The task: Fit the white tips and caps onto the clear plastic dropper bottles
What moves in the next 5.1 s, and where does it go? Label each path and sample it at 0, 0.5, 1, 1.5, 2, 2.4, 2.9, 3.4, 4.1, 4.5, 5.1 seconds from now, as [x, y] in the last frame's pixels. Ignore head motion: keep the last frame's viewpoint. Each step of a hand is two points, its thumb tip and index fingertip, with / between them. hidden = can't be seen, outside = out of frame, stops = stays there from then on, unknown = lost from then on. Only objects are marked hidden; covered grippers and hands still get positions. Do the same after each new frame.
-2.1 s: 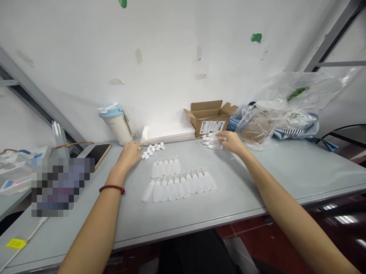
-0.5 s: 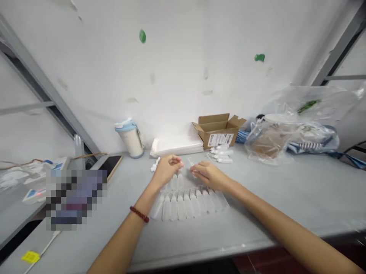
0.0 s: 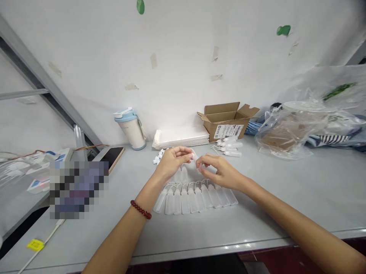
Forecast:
clear plastic dropper bottle: [200, 166] [204, 161] [202, 161] [205, 159] [205, 161] [207, 162] [206, 163] [207, 160] [211, 159] [210, 163] [234, 157]
small white bottle cap: [192, 156] [199, 159] [197, 161] [202, 159] [205, 160] [209, 161] [203, 164] [201, 163] [206, 163] [202, 164] [227, 160]
left hand: [195, 155]/[192, 153] [196, 157]/[192, 154] [198, 155]/[195, 164] [199, 155]/[198, 166] [202, 162]/[203, 166] [203, 161]/[202, 167] [202, 162]/[200, 167] [199, 155]/[198, 167] [202, 155]/[201, 167] [200, 162]/[195, 173] [160, 161]/[158, 163]
right hand: [203, 170]/[197, 171] [204, 161]/[201, 162] [204, 161]/[202, 156] [206, 156]/[202, 155] [206, 156]/[200, 159] [208, 155]/[203, 155] [205, 155]/[204, 155] [205, 159]/[205, 159] [210, 155]/[210, 161] [209, 154]/[215, 163] [232, 155]/[229, 153]

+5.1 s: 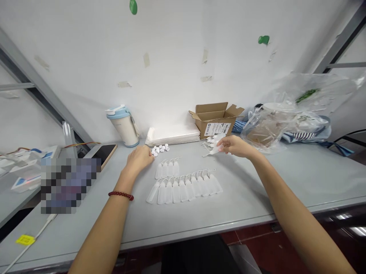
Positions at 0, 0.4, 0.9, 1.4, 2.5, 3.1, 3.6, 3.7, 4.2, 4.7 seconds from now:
clear plastic dropper bottle: [218, 149] [222, 151] [224, 154] stops
clear plastic dropper bottle: [176, 168] [176, 168] [176, 168] [177, 170] [192, 162] [194, 159] [193, 158] stops
small white bottle cap: hidden [155, 154] [162, 149] [169, 147] [183, 153] [186, 157] stops
left hand: [153, 157]/[151, 159] [155, 158]/[153, 159] [163, 150]/[161, 151] [169, 148]/[169, 147] [189, 152]/[186, 154] [189, 157]/[186, 160] [189, 150]/[182, 163] stops
right hand: [219, 150]/[217, 149] [225, 155]/[226, 150] [217, 145]/[219, 146] [180, 171]/[174, 172] [194, 164]/[190, 165] [194, 157]/[193, 158] [193, 155]/[194, 156] [193, 154]/[194, 156] [194, 150]/[197, 153] [194, 151]/[196, 154]

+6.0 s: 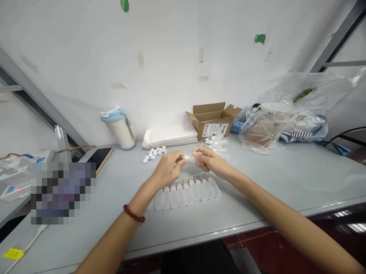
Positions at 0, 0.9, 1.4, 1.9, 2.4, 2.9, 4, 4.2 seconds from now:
clear plastic dropper bottle: [193, 158] [222, 144] [224, 145] hidden hidden hidden hidden hidden
clear plastic dropper bottle: [215, 188] [215, 188] [215, 188] [215, 188] [215, 188] [218, 188] [193, 161] [191, 160]
small white bottle cap: [186, 158] [215, 144] [217, 144] hidden hidden hidden hidden hidden
small white bottle cap: hidden [148, 158] [152, 156] [164, 149] [166, 151] [174, 156] [184, 156] [182, 156]
left hand: [186, 159]/[187, 163] [145, 163]/[146, 162] [150, 158]/[150, 159] [165, 151]/[164, 151] [170, 152]/[166, 152] [178, 158]/[175, 156] [185, 156]/[184, 155] [184, 156]/[182, 154]
right hand: [192, 153]/[198, 157] [221, 146]/[219, 146] [221, 149]/[221, 149] [222, 156]/[220, 153] [216, 156]/[219, 154] [212, 190]/[225, 190] [186, 165]/[191, 162] [186, 165]/[189, 160]

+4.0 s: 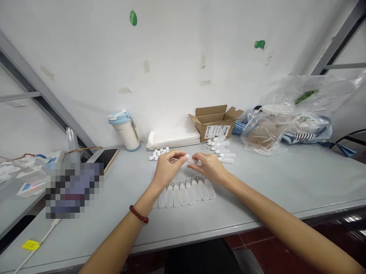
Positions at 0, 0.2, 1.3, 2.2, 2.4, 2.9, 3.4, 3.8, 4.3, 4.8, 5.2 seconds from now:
clear plastic dropper bottle: [195, 161] [194, 161] [193, 162] [193, 160] [193, 161] [193, 162] [202, 152] [227, 141] [226, 145] [221, 146] [222, 147]
small white bottle cap: [187, 156] [185, 156] [185, 160] [186, 159] [187, 158] [187, 160] [195, 149] [221, 141] [219, 145] [216, 146] hidden
small white bottle cap: hidden hidden hidden hidden hidden hidden hidden hidden [153, 159] [153, 158] [161, 156]
left hand: [187, 157]/[187, 155] [186, 156]/[185, 155] [187, 161]/[186, 157] [186, 156]/[186, 165] [186, 159]/[189, 160] [188, 158]/[187, 167] [176, 153]/[179, 149] [148, 158]/[151, 156] [153, 160]/[154, 159] [153, 161]/[155, 158] [163, 158]/[162, 156]
right hand: [188, 165]/[193, 163] [188, 166]/[192, 160] [190, 163]/[189, 160] [191, 160]/[189, 164] [191, 159]/[192, 167] [191, 159]/[194, 169] [200, 148]/[203, 158] [225, 142]/[221, 141] [225, 148]/[222, 146] [220, 149]/[218, 145] [220, 147]/[219, 149]

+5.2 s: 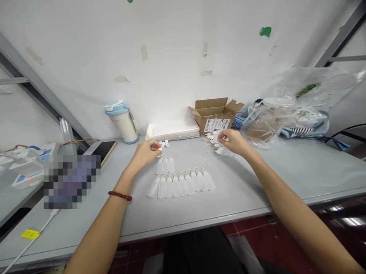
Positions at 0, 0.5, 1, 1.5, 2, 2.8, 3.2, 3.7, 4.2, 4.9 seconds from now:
clear plastic dropper bottle: [209, 181] [209, 181] [206, 160] [198, 157] [191, 155] [193, 152] stops
small white bottle cap: [160, 148] [180, 153] [184, 154] [185, 152] [183, 149] [184, 150] [186, 152] [187, 150] [187, 152] [185, 152]
left hand: [163, 151]/[161, 148] [183, 155]/[181, 152] [188, 156]/[185, 153] [188, 154]/[184, 150] [186, 150]/[183, 147] [186, 150]/[185, 149] [189, 152]/[188, 155] [188, 148]/[182, 158] [190, 151]/[187, 156] [191, 151]/[184, 158]
right hand: [219, 140]/[218, 142] [207, 177]/[222, 180] [204, 157]/[210, 160] [193, 157]/[196, 157] [188, 157]/[188, 160] [192, 149]/[191, 151] [193, 149]/[193, 151] [194, 147]/[195, 150] [192, 149]/[193, 152] [190, 157]/[191, 152]

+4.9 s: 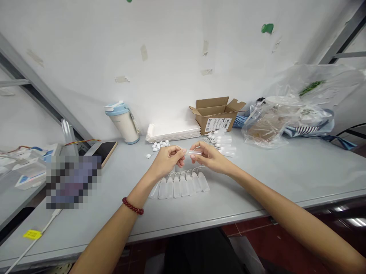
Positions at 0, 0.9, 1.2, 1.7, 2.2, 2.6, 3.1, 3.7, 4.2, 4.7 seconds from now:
clear plastic dropper bottle: [194, 153] [194, 152] [194, 152] [197, 152] [208, 135] [228, 133] stops
clear plastic dropper bottle: [204, 183] [204, 183] [204, 183] [204, 183] [204, 183] [204, 183] [204, 183] [204, 183] [212, 178] [200, 156]
small white bottle cap: [186, 153] [185, 151] [187, 153] [189, 153] [200, 134] [220, 133] hidden hidden hidden hidden
small white bottle cap: [148, 156] [148, 156] [148, 156] [148, 156] [149, 154] [150, 154] [153, 154] [182, 152] [185, 156] [184, 153]
left hand: [192, 151]/[185, 159] [185, 148]/[185, 159] [191, 153]/[188, 159] [190, 149]/[186, 162] [174, 146]/[175, 149] [148, 154]/[150, 152] [152, 155]/[155, 153] [186, 154]/[184, 153] [189, 157]/[187, 156] [188, 153]/[186, 152]
right hand: [190, 157]/[192, 153] [191, 155]/[192, 152] [195, 151]/[193, 158] [195, 153]/[191, 153] [210, 134]/[208, 143] [231, 131]/[226, 130] [232, 129]/[224, 126] [204, 178]/[216, 184] [204, 179]/[221, 181] [195, 153]/[201, 159]

